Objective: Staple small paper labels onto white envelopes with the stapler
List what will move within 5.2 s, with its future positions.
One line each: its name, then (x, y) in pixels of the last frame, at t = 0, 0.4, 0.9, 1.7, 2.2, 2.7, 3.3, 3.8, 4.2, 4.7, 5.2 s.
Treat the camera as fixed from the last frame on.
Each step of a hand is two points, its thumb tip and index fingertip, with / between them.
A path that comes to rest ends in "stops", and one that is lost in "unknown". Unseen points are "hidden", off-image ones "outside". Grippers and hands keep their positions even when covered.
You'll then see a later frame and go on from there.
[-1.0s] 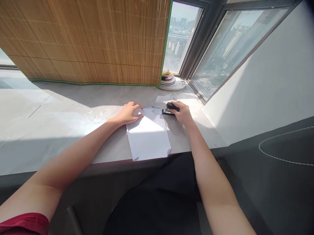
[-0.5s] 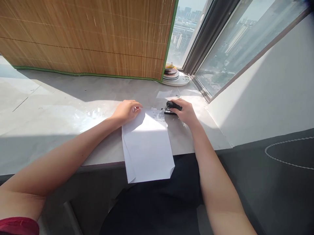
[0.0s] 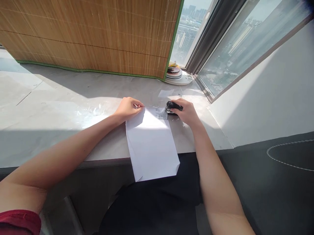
white envelope with small paper label: (152, 143) (157, 145) (156, 145) (155, 145) (154, 144) (150, 140) (147, 137) (147, 132) (147, 132) (159, 129) (184, 127)
black stapler with orange end: (174, 108) (169, 108) (166, 108) (164, 108) (162, 108) (173, 104) (143, 113) (140, 119) (140, 119) (151, 114) (178, 114)
left hand: (142, 109)/(145, 109) (145, 110)/(146, 111) (144, 110)/(145, 111) (145, 111)/(145, 112) (145, 110)/(145, 111) (141, 107)/(143, 108) (137, 104)/(138, 104) (134, 94)/(132, 98) (118, 79)/(109, 91) (120, 83)/(112, 91) (120, 82)/(113, 92)
right hand: (169, 107)/(168, 104) (165, 108)/(161, 104) (163, 107)/(157, 101) (162, 107)/(156, 104) (162, 108)/(156, 105) (172, 105)/(172, 97) (145, 117)/(144, 111) (168, 103)/(172, 111) (174, 104)/(177, 113) (154, 120)/(150, 115) (186, 109)/(185, 112)

